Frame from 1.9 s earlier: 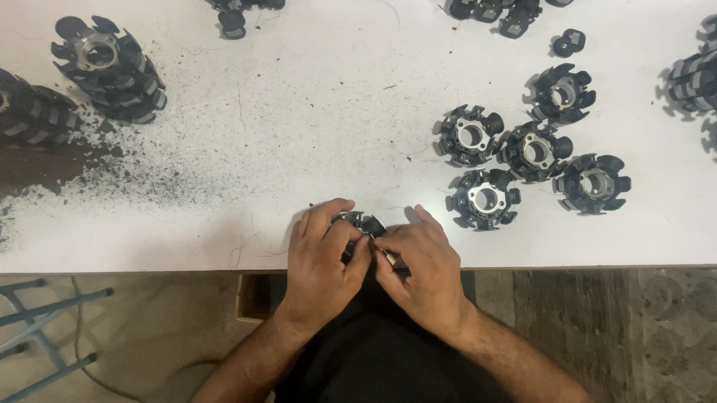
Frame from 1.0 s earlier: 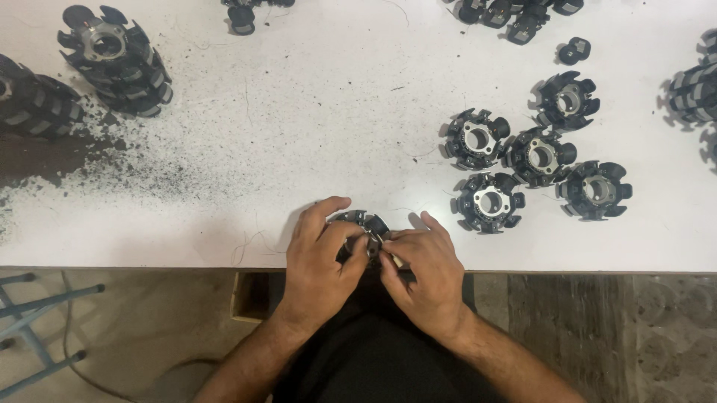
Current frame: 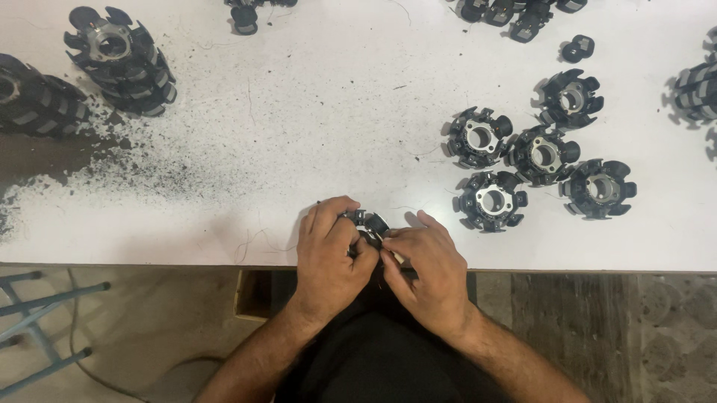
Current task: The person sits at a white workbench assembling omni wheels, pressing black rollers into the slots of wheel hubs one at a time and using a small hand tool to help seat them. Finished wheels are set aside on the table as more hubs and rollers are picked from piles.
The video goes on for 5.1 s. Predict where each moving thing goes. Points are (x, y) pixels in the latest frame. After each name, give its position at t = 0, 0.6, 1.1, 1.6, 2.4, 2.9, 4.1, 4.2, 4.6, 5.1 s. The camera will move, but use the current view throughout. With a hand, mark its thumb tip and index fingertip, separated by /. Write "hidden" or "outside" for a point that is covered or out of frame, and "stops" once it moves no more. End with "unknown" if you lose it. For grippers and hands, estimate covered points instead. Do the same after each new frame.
small hand tool with pale handle: (394, 255) (394, 257) (400, 253) (393, 256) (387, 239) (384, 245) (386, 245) (386, 247) (379, 247) (385, 246)
left hand: (362, 238)/(356, 239) (361, 241)/(355, 232) (366, 235)/(354, 241) (360, 243)/(354, 242) (361, 234)/(355, 222) (357, 232)/(354, 221) (352, 235)/(344, 234) (351, 236)/(342, 232) (345, 241)/(342, 233) (355, 234)/(346, 232)
right hand: (385, 255)/(388, 242) (381, 254)/(386, 243) (387, 253)/(393, 241) (382, 254)/(386, 243) (379, 247)/(385, 236) stops

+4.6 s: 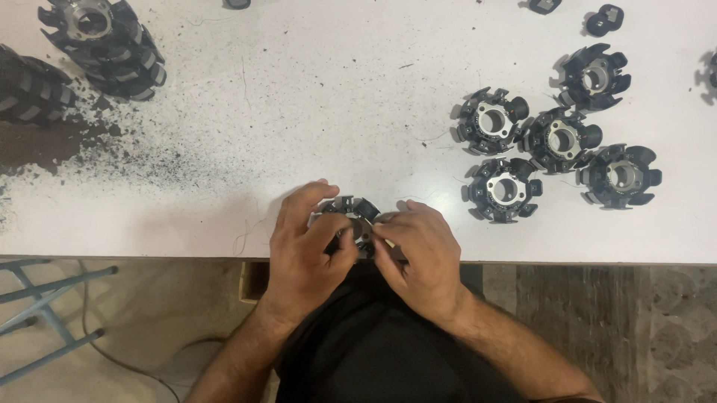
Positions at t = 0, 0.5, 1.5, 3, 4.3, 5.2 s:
left hand: (348, 231)/(345, 222) (358, 224)/(349, 222) (353, 225)/(342, 225) (349, 229)/(343, 231) (350, 227)/(347, 214) (343, 237)/(338, 236)

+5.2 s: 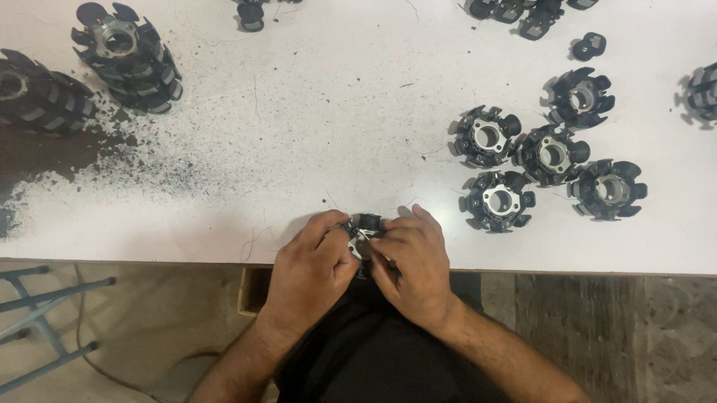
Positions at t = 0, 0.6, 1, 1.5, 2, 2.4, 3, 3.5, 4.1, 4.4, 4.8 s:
black wheel hub with metal centre: (363, 240) (481, 170) (519, 153) stops
black wheel hub with metal centre: (117, 40) (117, 40) (159, 68) (376, 239) (379, 235) (377, 234) (380, 232) (379, 237) (382, 240) (386, 243) (388, 244)
small hand tool with pale handle: (375, 243) (503, 163) (510, 192) (465, 243) (409, 255) (407, 256) (409, 253) (420, 250) (406, 232) (397, 247) (400, 248)
left hand: (345, 246)/(340, 245) (169, 141)/(96, 113) (206, 92)/(145, 44) (376, 270)/(389, 185) (382, 243)/(374, 223) (377, 247)/(374, 235) (378, 239)/(373, 235) (378, 237)/(365, 220) (378, 247)/(378, 230) (374, 237)/(370, 226) (371, 244)/(368, 234)
right hand: (371, 254)/(375, 243) (494, 166)/(501, 158) (507, 197)/(520, 192) (462, 248)/(479, 239) (402, 257)/(411, 243) (398, 253)/(405, 241) (399, 256)/(404, 243) (409, 248)/(417, 236) (402, 236)/(408, 226) (396, 256)/(403, 247) (398, 256)/(404, 249)

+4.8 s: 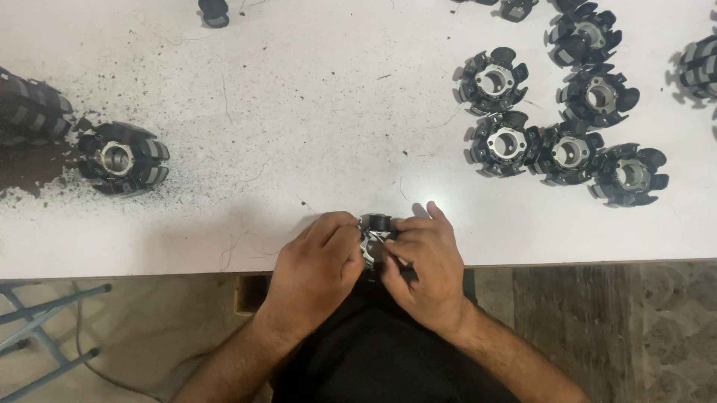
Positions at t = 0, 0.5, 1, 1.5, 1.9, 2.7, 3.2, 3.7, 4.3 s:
black wheel hub with metal centre: (374, 244) (382, 242) (382, 241) (385, 234) (440, 140) stops
black wheel hub with metal centre: (120, 158) (120, 158) (120, 158) (120, 158) (134, 150) (353, 241) (362, 235) stops
small hand tool with pale handle: (388, 246) (399, 257) (392, 252) (396, 239) (450, 207) (392, 239) (393, 255) (390, 251) (388, 257)
left hand: (357, 244)/(353, 234) (364, 248)/(359, 241) (362, 248)/(359, 244) (368, 244)/(365, 238) (182, 168)/(74, 92) (342, 253)/(325, 248) (364, 244)/(356, 225) (367, 253)/(360, 239) (360, 239)/(352, 236)
right hand: (386, 255)/(392, 248) (391, 259)/(399, 254) (387, 260)/(393, 252) (393, 249)/(397, 243) (444, 207)/(454, 200) (383, 240)/(387, 231) (386, 254)/(392, 243) (382, 250)/(384, 239) (380, 254)/(382, 245)

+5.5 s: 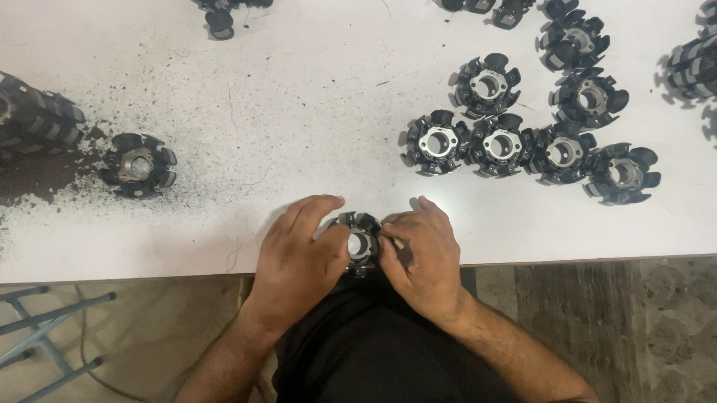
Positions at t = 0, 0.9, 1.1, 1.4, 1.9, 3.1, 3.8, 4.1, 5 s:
black wheel hub with metal centre: (356, 243) (366, 248) (367, 248) (365, 249) (369, 244) (495, 204) stops
black wheel hub with metal centre: (138, 166) (138, 166) (138, 166) (138, 166) (138, 166) (358, 238) (353, 231) (365, 234) (359, 234)
small hand tool with pale handle: (392, 238) (385, 253) (383, 250) (383, 253) (381, 248) (419, 245) (390, 229) (396, 239) (385, 246)
left hand: (344, 240)/(342, 234) (354, 247)/(348, 235) (357, 247)/(350, 235) (353, 259)/(347, 252) (363, 259)/(357, 243) (365, 263)/(367, 224) (333, 263)/(327, 237) (362, 237)/(359, 212) (361, 234)/(353, 233)
right hand: (383, 239)/(388, 228) (382, 258)/(386, 251) (382, 256)/(386, 249) (382, 260)/(386, 253) (380, 258)/(384, 252) (416, 252)/(424, 239) (386, 238)/(390, 226) (389, 242)/(394, 230) (379, 250)/(384, 237)

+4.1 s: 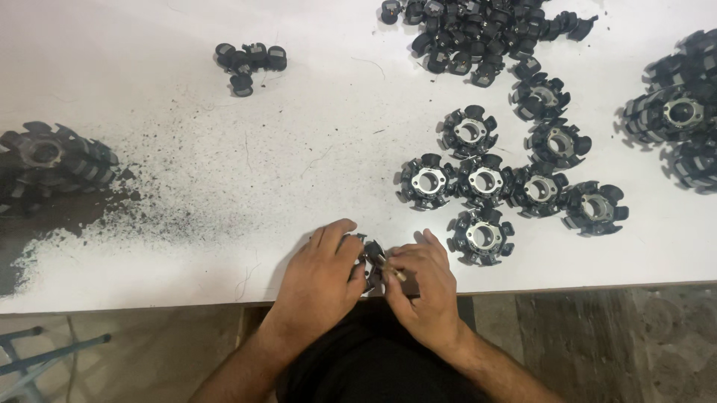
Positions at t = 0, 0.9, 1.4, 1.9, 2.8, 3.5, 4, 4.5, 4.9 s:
small hand tool with pale handle: (394, 270) (384, 276) (386, 278) (390, 278) (388, 282) (390, 274) (391, 261) (388, 255) (387, 278)
left hand: (363, 268)/(359, 245) (361, 266)/(354, 264) (359, 270)/(351, 265) (362, 265)/(353, 264) (360, 271)/(355, 266) (353, 270)/(346, 265) (358, 266)/(354, 250) (351, 273)/(355, 257) (357, 271)/(354, 258)

